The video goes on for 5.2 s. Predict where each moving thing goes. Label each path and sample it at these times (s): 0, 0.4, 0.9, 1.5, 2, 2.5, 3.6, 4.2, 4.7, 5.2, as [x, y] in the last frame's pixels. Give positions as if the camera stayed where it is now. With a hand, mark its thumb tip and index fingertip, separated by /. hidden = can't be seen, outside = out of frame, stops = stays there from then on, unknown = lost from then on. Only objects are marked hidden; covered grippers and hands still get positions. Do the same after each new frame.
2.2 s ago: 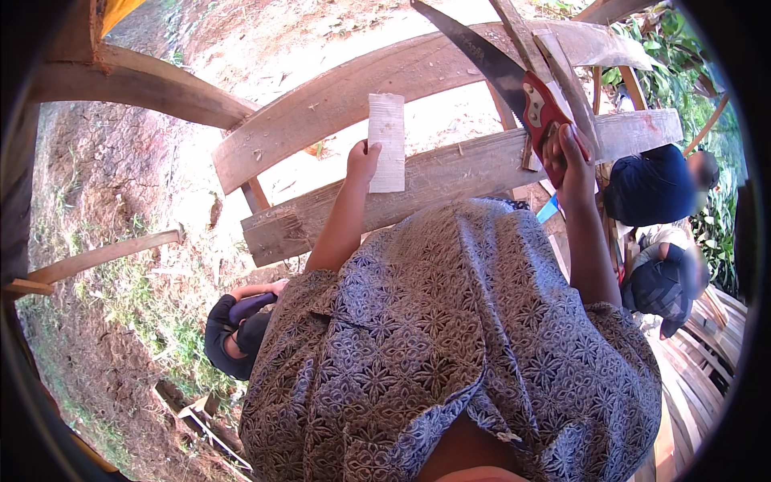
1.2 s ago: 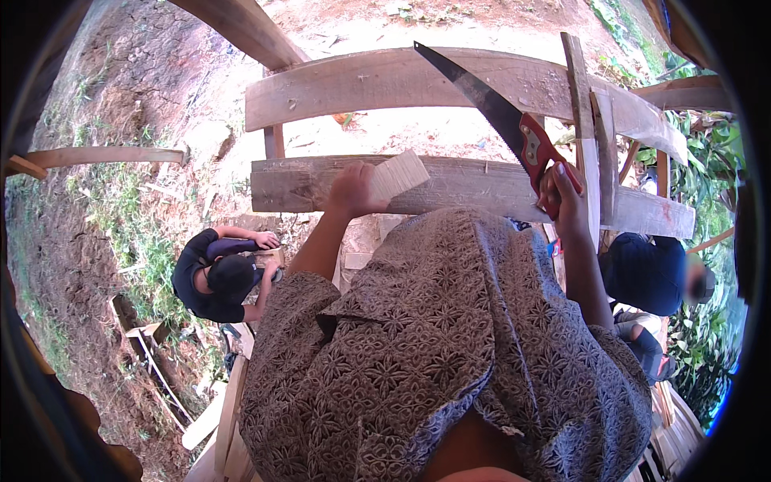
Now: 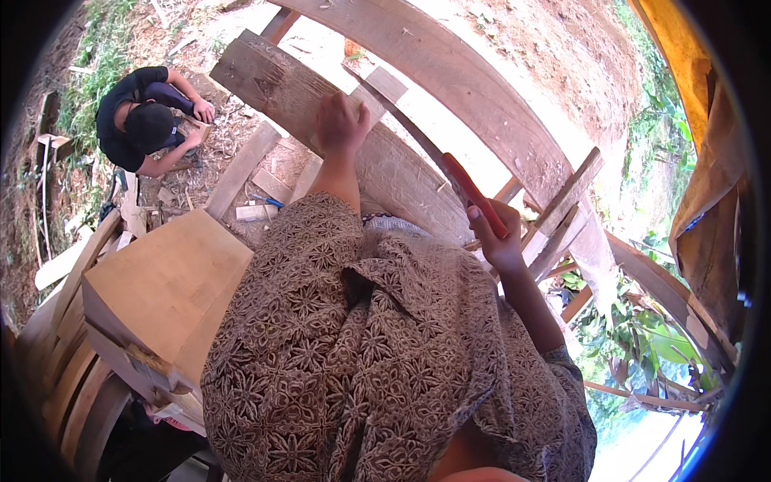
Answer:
hand saw with red handle: [431, 148] [419, 138] [424, 133] [352, 95] [376, 105] [388, 92] [364, 84] [329, 66] [332, 65] [318, 51]
left hand: [361, 106]/[341, 100] [353, 105]/[337, 102] [352, 109]/[335, 104] [344, 110]/[331, 103] [344, 106]/[329, 102] [351, 104]/[336, 98] [363, 112]/[347, 106] [357, 110]/[340, 107] stops
right hand: [468, 206]/[472, 225] [453, 186]/[467, 207] [459, 181]/[477, 199] [376, 129]/[389, 132] [404, 144]/[413, 144] [428, 128]/[432, 125] [394, 103]/[408, 101] [356, 90]/[361, 88] [328, 74]/[338, 76] [318, 57]/[334, 63]

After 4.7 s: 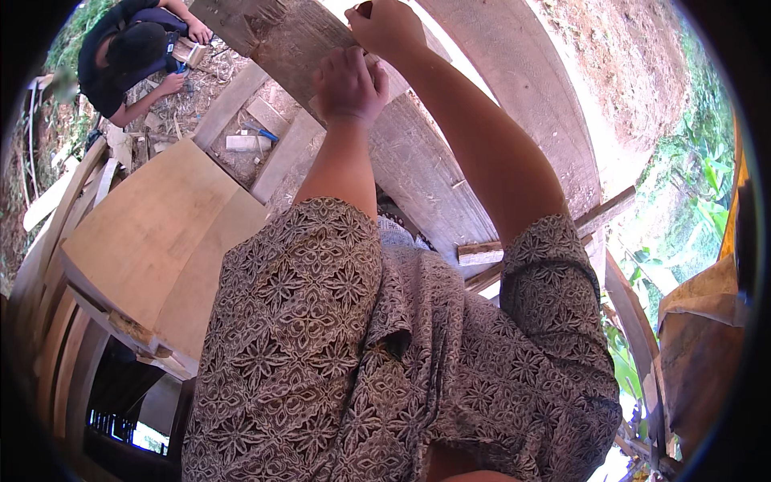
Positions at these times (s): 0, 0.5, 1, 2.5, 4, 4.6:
hand saw with red handle: [360, 8] outside [416, 46] [378, 36] [361, 10] [419, 11]
small pale wooden block: [389, 78] [390, 78] [385, 70] [388, 71] [376, 66] [382, 70]
right hand: [352, 19]/[365, 22] outside/[363, 5] [466, 94]/[473, 109] [401, 69]/[423, 90] [366, 3]/[377, 24] [408, 12]/[415, 36]

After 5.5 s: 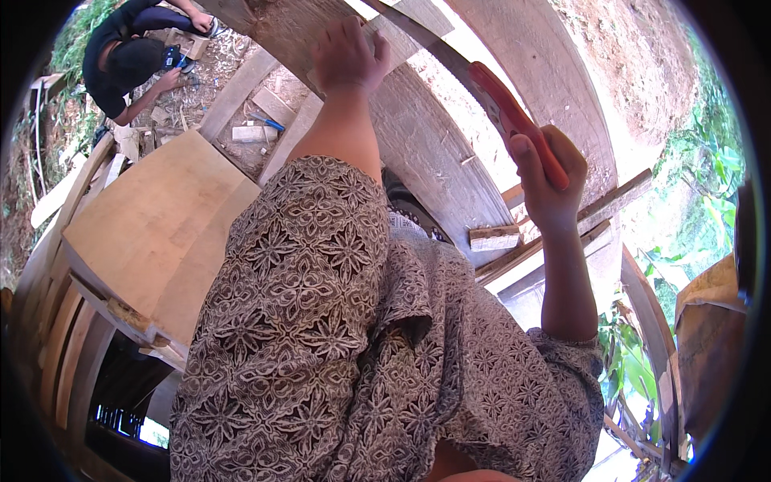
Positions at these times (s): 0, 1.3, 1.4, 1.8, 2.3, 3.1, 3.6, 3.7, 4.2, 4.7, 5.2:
hand saw with red handle: [460, 66] [444, 47] [448, 45] [453, 57] [465, 77] [405, 1] [451, 80] [463, 108] [470, 160] [498, 157] [494, 143]
small pale wooden block: [388, 43] [389, 41] [392, 42] [388, 41] [394, 45] [388, 40] [391, 51] [391, 52] [399, 61] [392, 61] [393, 54]
left hand: [376, 36]/[353, 29] [382, 37]/[360, 29] [383, 40]/[361, 31] [379, 40]/[356, 34] [384, 41]/[362, 34] [382, 39]/[360, 28] [368, 72]/[356, 37] [364, 74]/[361, 42] [385, 101]/[387, 52] [399, 90]/[384, 38] [401, 76]/[381, 36]
right hand: [510, 136]/[521, 159] [498, 115]/[519, 142] [505, 113]/[527, 141] [492, 137]/[500, 144] [502, 147]/[514, 163] [442, 66]/[455, 73] [492, 173]/[498, 167] [492, 204]/[499, 198] [493, 253]/[497, 243] [524, 249]/[517, 246] [526, 218]/[525, 214]

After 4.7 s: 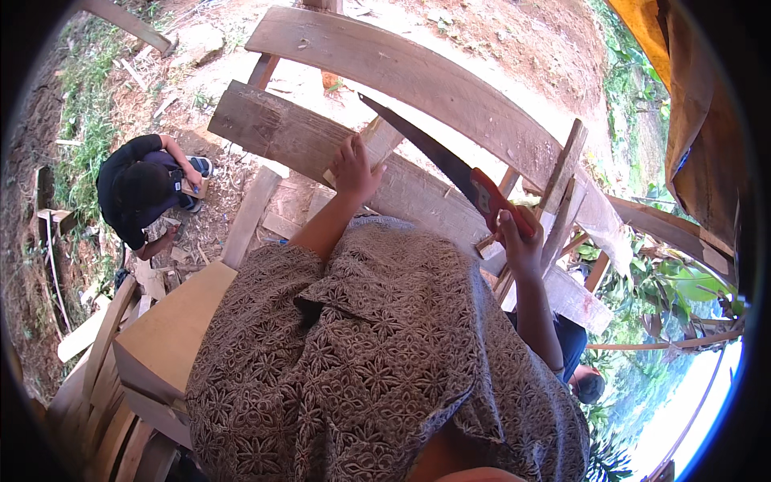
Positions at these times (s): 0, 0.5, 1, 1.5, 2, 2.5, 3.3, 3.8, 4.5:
hand saw with red handle: [455, 169] [448, 162] [513, 149] [493, 145] [472, 120] [472, 120] [472, 120] [485, 138] [519, 143]
left hand: [380, 168]/[356, 135] [377, 158]/[354, 134] [376, 156]/[349, 128] [381, 157]/[355, 129] [382, 158]/[359, 131] [380, 159]/[358, 130] [379, 159]/[358, 131] [382, 157]/[360, 130] [370, 155]/[348, 128]
right hand: [501, 211]/[499, 216] [492, 193]/[492, 195] [483, 200]/[495, 194] [462, 182]/[469, 182] [375, 57]/[373, 52] [393, 111]/[394, 111] [380, 100]/[387, 123] [453, 202]/[463, 195] [517, 198]/[522, 184]

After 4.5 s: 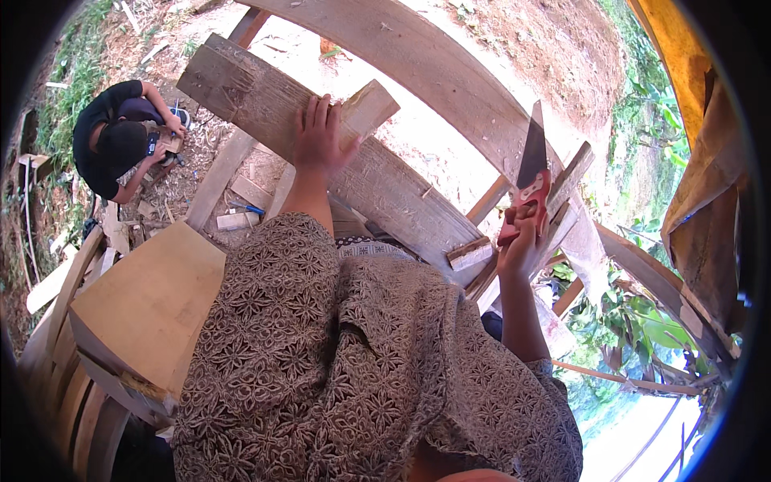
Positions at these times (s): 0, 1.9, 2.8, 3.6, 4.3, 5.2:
hand saw with red handle: [532, 166] [331, 97] [354, 117] [422, 174] [403, 142] [390, 185]
small pale wooden block: [354, 120] [354, 130] [352, 129] [356, 124] [366, 125] [330, 123]
left hand: [353, 136]/[334, 102] [356, 147]/[336, 117] [354, 137]/[335, 110] [355, 141]/[335, 114] [366, 143]/[348, 115] [325, 141]/[309, 113]
right hand: [510, 221]/[519, 207] [384, 147]/[392, 154] [423, 143]/[429, 162] [472, 240]/[480, 252] [454, 190]/[462, 208] [426, 236]/[432, 231]

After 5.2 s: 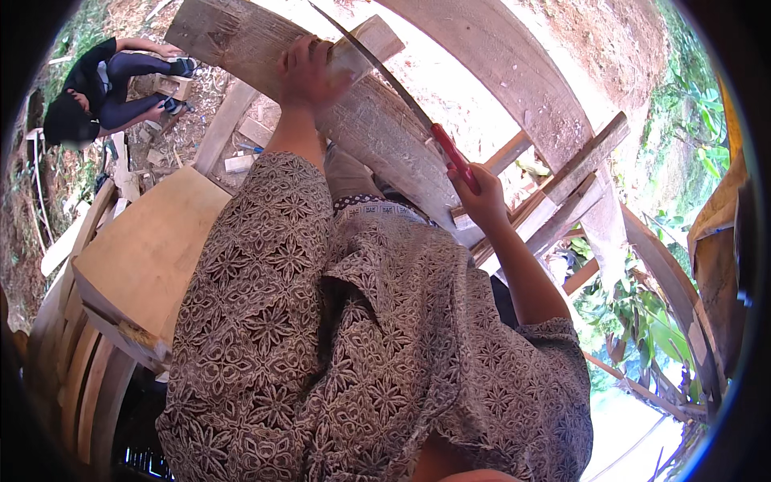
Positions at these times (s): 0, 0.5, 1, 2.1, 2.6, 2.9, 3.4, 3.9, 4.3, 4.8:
hand saw with red handle: [419, 114] [424, 108] [373, 31] [469, 99] [437, 70] [388, 28] [415, 25] [445, 53] [459, 73] [456, 78]
small pale wooden block: [352, 57] [360, 59] [383, 60] [399, 53] [393, 58] [398, 61] [386, 62] stops
left hand: [346, 74]/[329, 46] [357, 72]/[335, 50] [385, 76]/[364, 44] [399, 69]/[377, 40] [396, 73]/[375, 45] [399, 74]/[376, 42] [393, 78]/[369, 44] [387, 71]/[364, 38] stops
right hand: [450, 176]/[456, 171] [467, 180]/[473, 181] [381, 55]/[403, 67] [507, 160]/[506, 169] [477, 118]/[489, 136] [410, 51]/[415, 59] [443, 96]/[445, 94] [499, 119]/[486, 132] [510, 135]/[505, 148] [504, 138]/[498, 133]

